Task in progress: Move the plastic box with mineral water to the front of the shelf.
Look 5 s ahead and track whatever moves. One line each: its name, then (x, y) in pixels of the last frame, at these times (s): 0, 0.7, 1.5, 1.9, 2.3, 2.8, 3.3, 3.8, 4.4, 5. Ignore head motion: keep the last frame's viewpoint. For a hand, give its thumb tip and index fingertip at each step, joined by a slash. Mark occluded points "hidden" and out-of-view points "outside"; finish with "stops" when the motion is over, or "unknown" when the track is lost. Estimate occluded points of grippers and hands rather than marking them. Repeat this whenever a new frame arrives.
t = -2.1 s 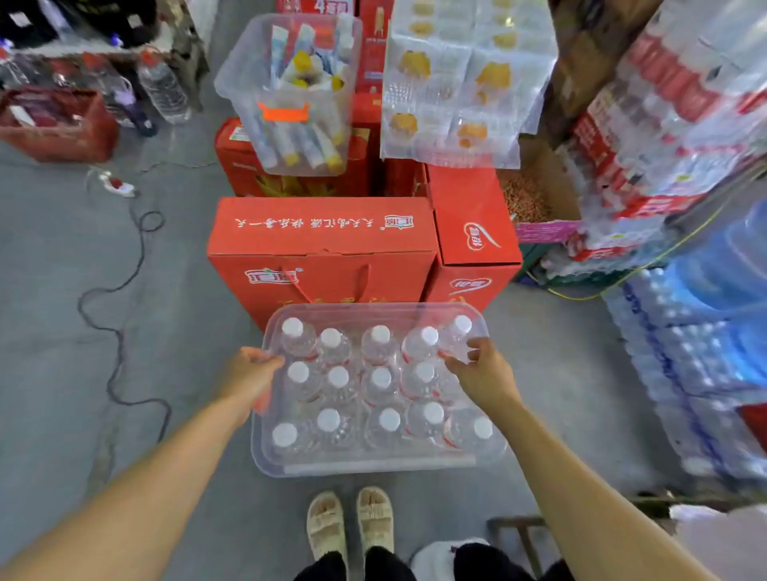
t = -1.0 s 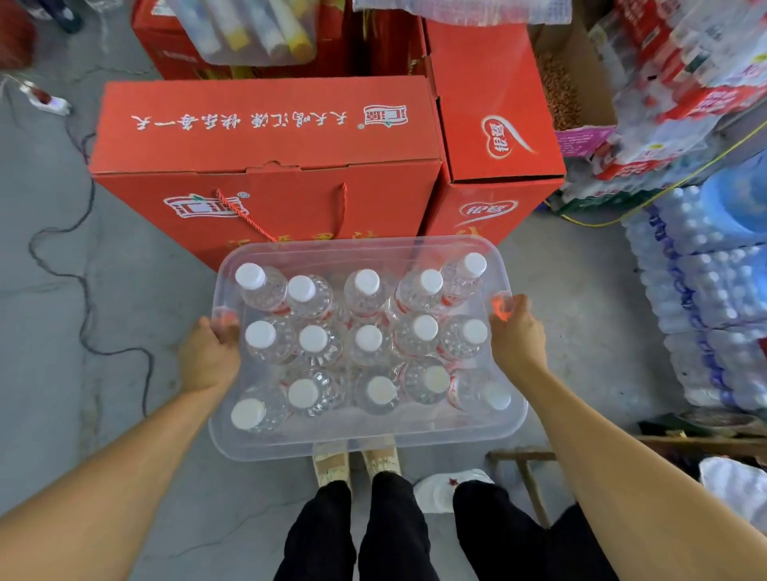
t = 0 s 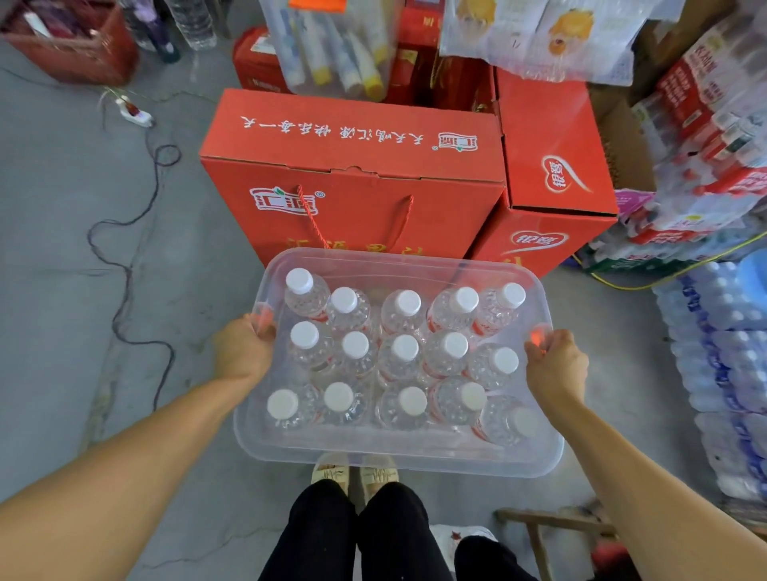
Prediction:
clear plastic box with orange handles: (399, 363) (252, 413) outside outside outside outside outside outside outside outside
left hand: (268, 313)/(268, 340) (22, 436)/(40, 467) outside outside outside outside outside outside outside outside
right hand: (535, 340)/(544, 350) (411, 297)/(421, 304) outside outside outside outside outside outside outside outside

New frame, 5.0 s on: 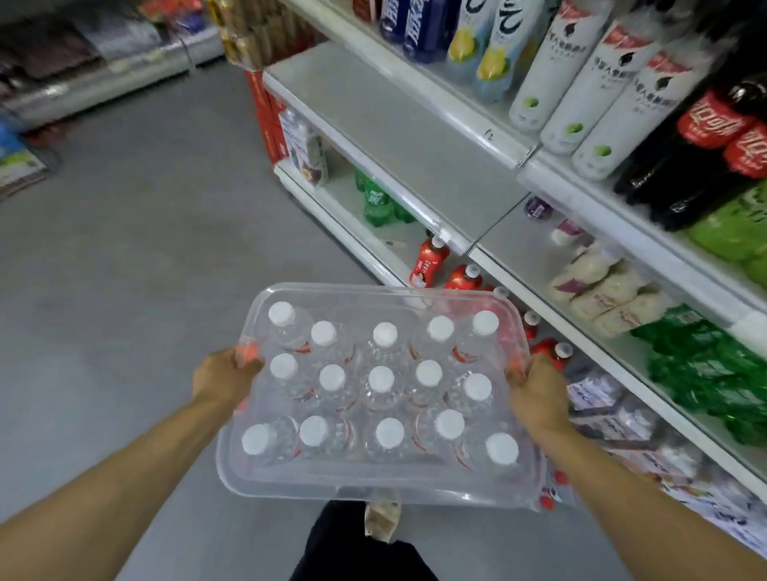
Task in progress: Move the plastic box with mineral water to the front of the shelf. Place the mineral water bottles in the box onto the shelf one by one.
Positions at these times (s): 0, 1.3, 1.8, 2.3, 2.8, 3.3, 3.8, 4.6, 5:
clear plastic box with orange handles: (382, 397) (376, 346) (376, 351) (377, 348) stops
left hand: (257, 356)/(249, 377) (293, 362)/(291, 372) (313, 362)/(313, 370) (320, 359)/(320, 365) (320, 356)/(322, 362) (321, 358)/(314, 363) (338, 360)/(320, 355) (402, 352)/(393, 341) (407, 351)/(400, 336)
right hand: (510, 366)/(517, 374) (442, 299)/(450, 300) (427, 316)/(433, 315) (421, 318)/(429, 316) (421, 314)/(428, 312) (423, 315)/(429, 312) (428, 324)/(434, 315) (429, 349)/(438, 338) (420, 352)/(434, 341)

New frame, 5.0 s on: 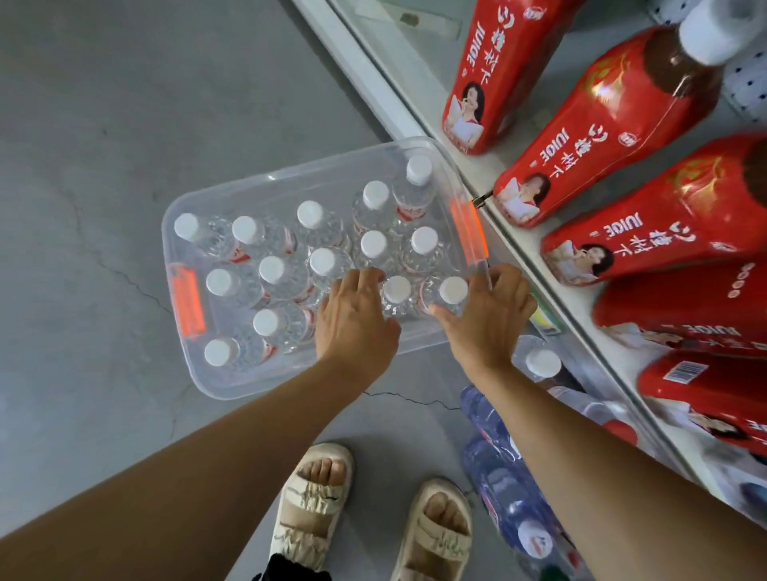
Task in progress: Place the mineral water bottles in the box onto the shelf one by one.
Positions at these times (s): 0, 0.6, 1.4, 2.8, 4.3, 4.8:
right hand: (431, 309)/(473, 286) (441, 294)/(461, 276) unknown

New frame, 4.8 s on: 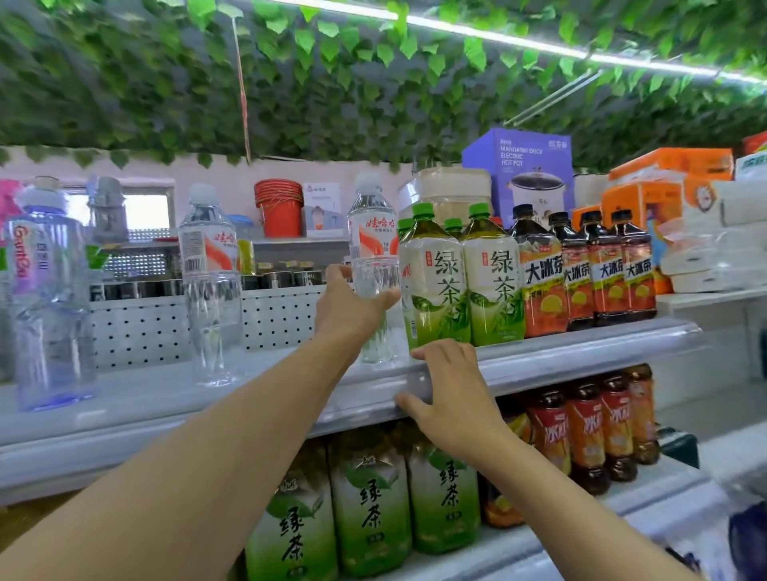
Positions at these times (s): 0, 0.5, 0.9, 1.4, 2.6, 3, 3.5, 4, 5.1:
water bottle with red-white label: (211, 286) (211, 286) (211, 286) (211, 286) (234, 289) (317, 280) (334, 279) (357, 276) (360, 275)
left hand: (399, 285)/(358, 269) (400, 300)/(368, 292) (403, 301)/(373, 292) (400, 310)/(361, 297) (249, 345)/(226, 314) (325, 336)/(317, 309) (344, 331)/(321, 316) (367, 325)/(346, 313) (370, 329)/(354, 312)
right hand: (391, 383)/(406, 340) (390, 384)/(411, 341) (389, 384)/(415, 342) (390, 386)/(416, 344) (279, 383)/(317, 327) (340, 366)/(372, 306) (359, 367)/(391, 309) (375, 383)/(409, 336) (376, 385)/(410, 337)

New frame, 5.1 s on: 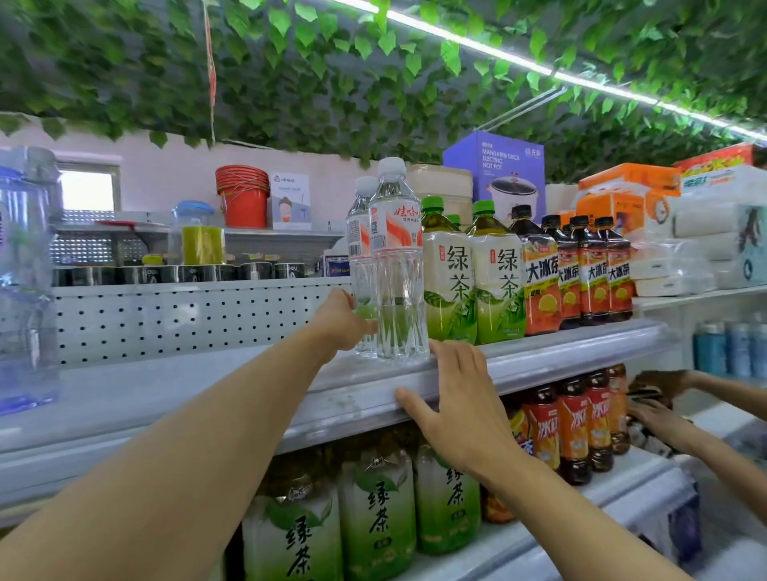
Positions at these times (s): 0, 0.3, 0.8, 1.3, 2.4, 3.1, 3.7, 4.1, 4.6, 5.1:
left hand: (375, 324)/(356, 306) (378, 323)/(358, 306) (355, 338)/(338, 307) (106, 489)/(90, 430) unknown
right hand: (395, 382)/(426, 333) (395, 381)/(426, 334) (388, 388)/(418, 332) (165, 567)/(226, 447) unknown

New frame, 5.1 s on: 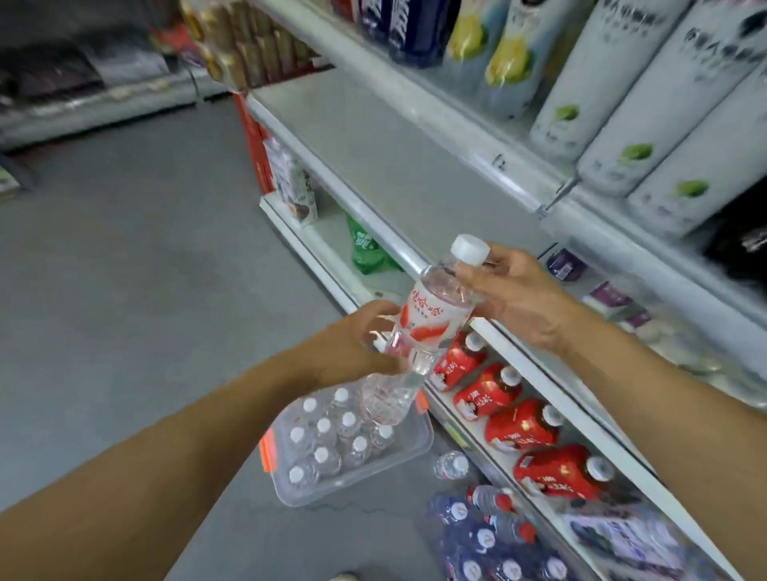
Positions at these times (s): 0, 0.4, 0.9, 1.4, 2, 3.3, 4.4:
water bottle with red-white label: (423, 332) (511, 113) hidden hidden hidden hidden hidden
left hand: (404, 366)/(406, 312) (491, 253)/(470, 159) unknown
right hand: (446, 276)/(445, 254) outside unknown

